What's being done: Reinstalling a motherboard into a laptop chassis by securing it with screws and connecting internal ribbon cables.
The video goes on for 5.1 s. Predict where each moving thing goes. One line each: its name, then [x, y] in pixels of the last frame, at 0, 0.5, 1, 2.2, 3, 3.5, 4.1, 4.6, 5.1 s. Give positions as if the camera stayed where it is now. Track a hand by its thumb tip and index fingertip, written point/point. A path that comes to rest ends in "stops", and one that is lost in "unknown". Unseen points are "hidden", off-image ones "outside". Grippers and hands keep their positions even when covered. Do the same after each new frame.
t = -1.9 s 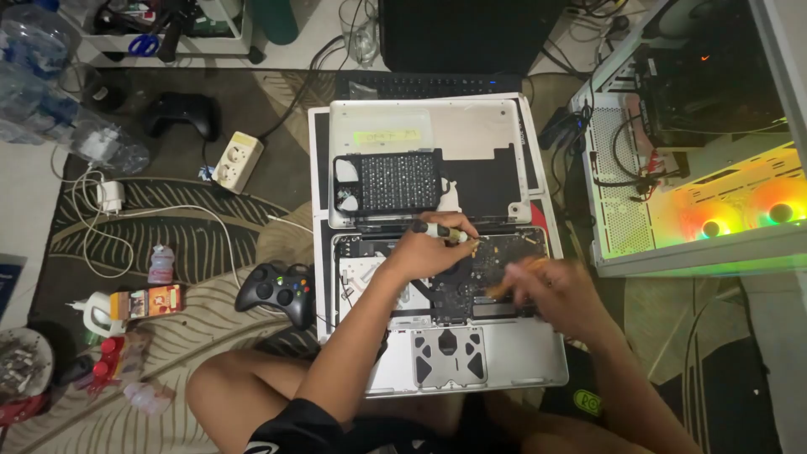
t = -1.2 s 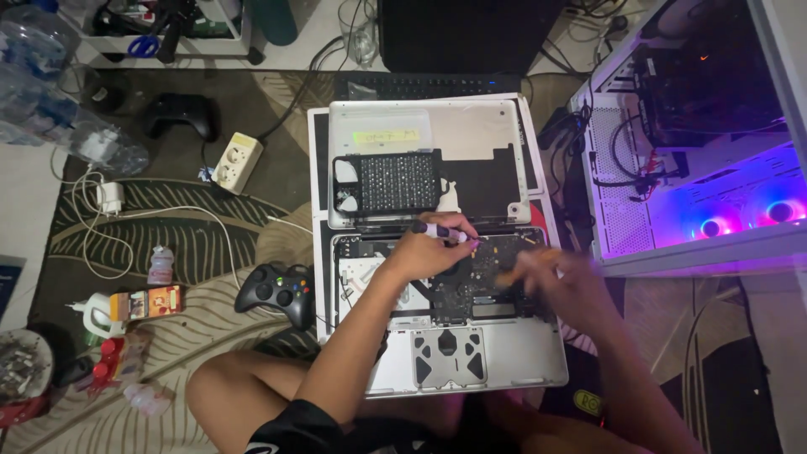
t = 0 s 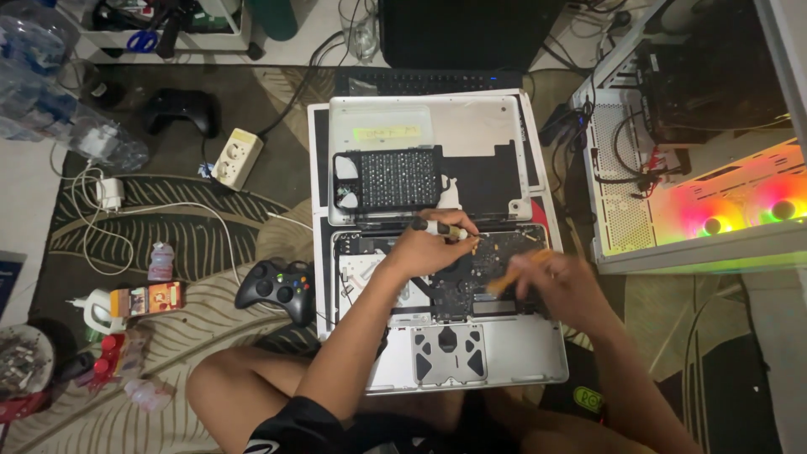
small orange-handled brush: [517, 272] [529, 259] [520, 271] [529, 268] [523, 279] [533, 263] [531, 266] [528, 275] [532, 263]
right hand: [517, 264]/[519, 298] [533, 253]/[535, 280] [525, 262]/[528, 298] [535, 264]/[538, 290] [518, 268]/[530, 306] [533, 255]/[540, 291] [532, 261]/[538, 293] [524, 265]/[536, 301] [531, 258]/[539, 291]

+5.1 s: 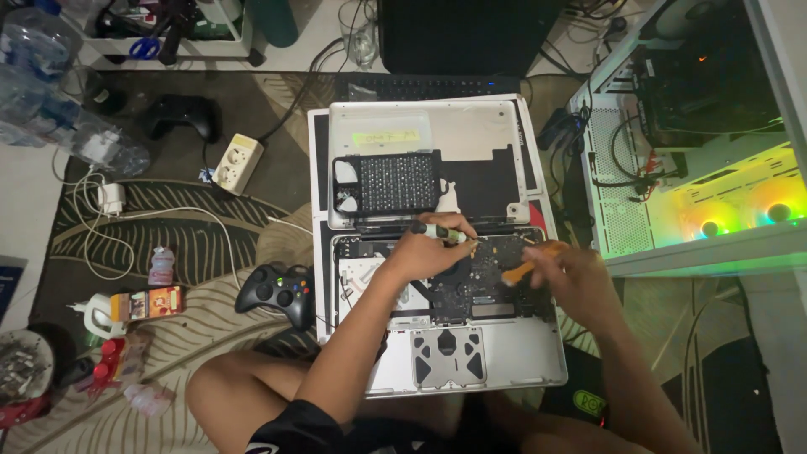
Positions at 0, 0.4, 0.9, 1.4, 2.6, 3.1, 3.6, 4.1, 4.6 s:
small orange-handled brush: [531, 265] [531, 267] [526, 275] [533, 263] [523, 276] [535, 259] [525, 277] [542, 246] [525, 282]
right hand: [531, 259]/[539, 293] [531, 263]/[540, 297] [526, 267]/[533, 299] [531, 252]/[536, 287] [525, 269]/[532, 303] [532, 253]/[531, 277] [526, 267]/[530, 302] [546, 240]/[536, 246] [522, 279]/[523, 302]

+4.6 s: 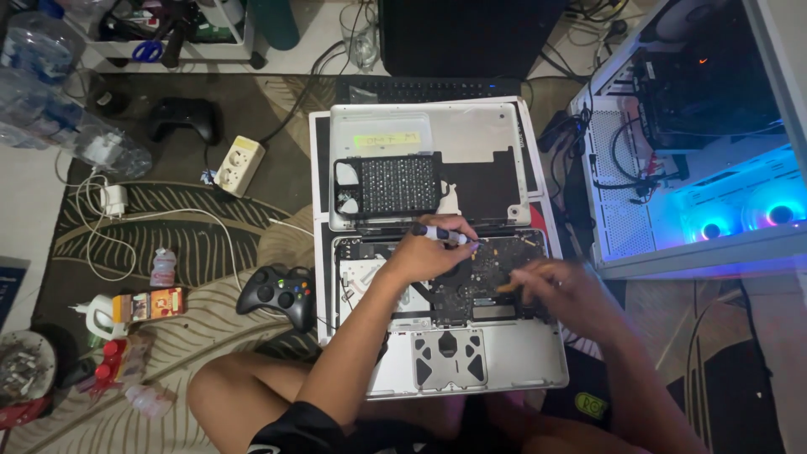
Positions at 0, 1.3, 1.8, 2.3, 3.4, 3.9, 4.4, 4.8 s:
small orange-handled brush: [526, 282] [530, 270] [528, 270] [525, 282] [526, 278] [535, 278] [514, 288] [515, 271]
black and white screwdriver: [444, 235] [443, 233] [444, 233] [443, 234] [443, 231] [426, 257] [427, 280] [426, 273]
left hand: [470, 248]/[473, 240] [470, 250]/[473, 242] [470, 247]/[474, 239] [466, 246]/[472, 241] [469, 247]/[474, 238] [460, 263]/[465, 255] [452, 279]/[459, 275] [457, 276]/[461, 269]
right hand: [523, 279]/[524, 302] [516, 277]/[514, 282] [520, 274]/[518, 282] [513, 280]/[524, 308] [527, 279]/[521, 291] [532, 279]/[521, 285] [514, 282]/[512, 311] [506, 272]/[498, 274]

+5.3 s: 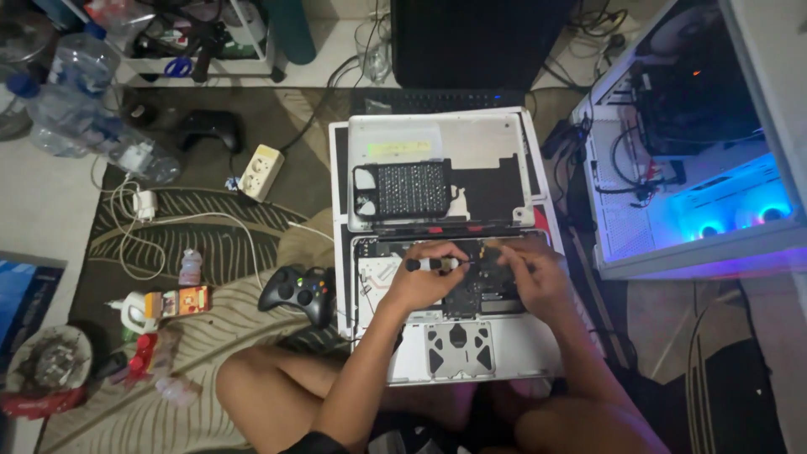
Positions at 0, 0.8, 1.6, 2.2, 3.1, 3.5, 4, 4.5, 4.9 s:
small orange-handled brush: [514, 250] [521, 257] [534, 257] [540, 252] [541, 252] [552, 261] [551, 268] [552, 269] [554, 262]
right hand: [504, 249]/[500, 268] [512, 253]/[508, 272] [532, 248]/[528, 273] [542, 241]/[536, 266] [540, 245]/[532, 271] [555, 248]/[545, 272] [559, 255]/[544, 277] [553, 258]/[541, 275] [551, 253]/[539, 267]

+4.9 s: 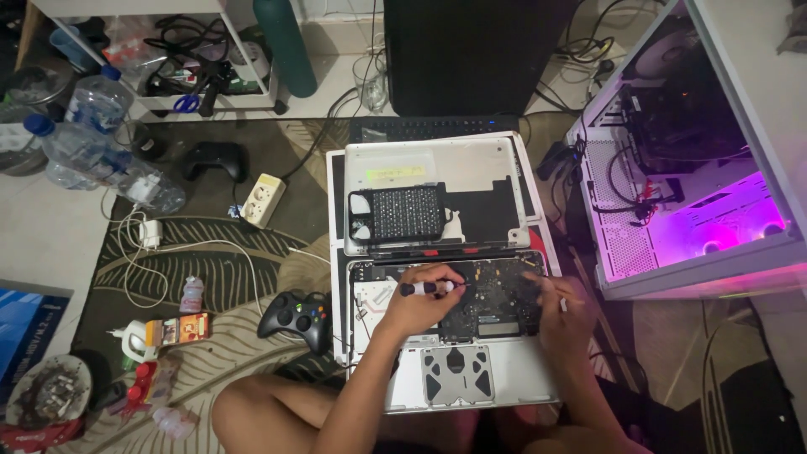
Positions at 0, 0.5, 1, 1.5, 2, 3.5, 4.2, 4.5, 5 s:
small orange-handled brush: [549, 286] [546, 288] [542, 291] [539, 293] [542, 299] [537, 311] [535, 316] stops
right hand: [546, 277]/[534, 291] [552, 280]/[541, 297] [546, 282]/[538, 314] [535, 284]/[532, 316] [541, 288]/[531, 306] [537, 308]/[533, 317] [534, 311]/[530, 322] [533, 309]/[522, 318] [526, 313]/[526, 324]

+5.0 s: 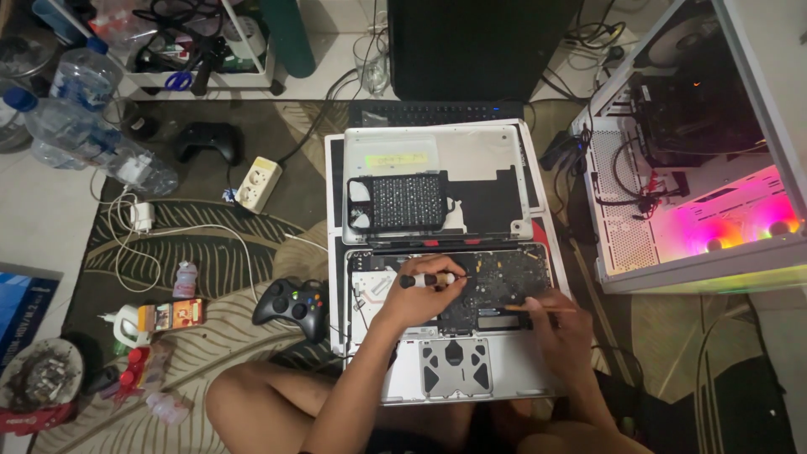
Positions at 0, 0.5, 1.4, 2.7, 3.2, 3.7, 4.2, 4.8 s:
small orange-handled brush: [535, 308] [536, 311] [534, 306] [529, 310] [524, 307] [519, 306] [518, 308] [520, 314]
right hand: [530, 304]/[530, 314] [530, 305]/[523, 317] [529, 306]/[525, 313] [527, 309]/[522, 317] [520, 310]/[516, 317] [510, 310]/[505, 310] [512, 311]/[505, 310] [513, 314]/[513, 319]

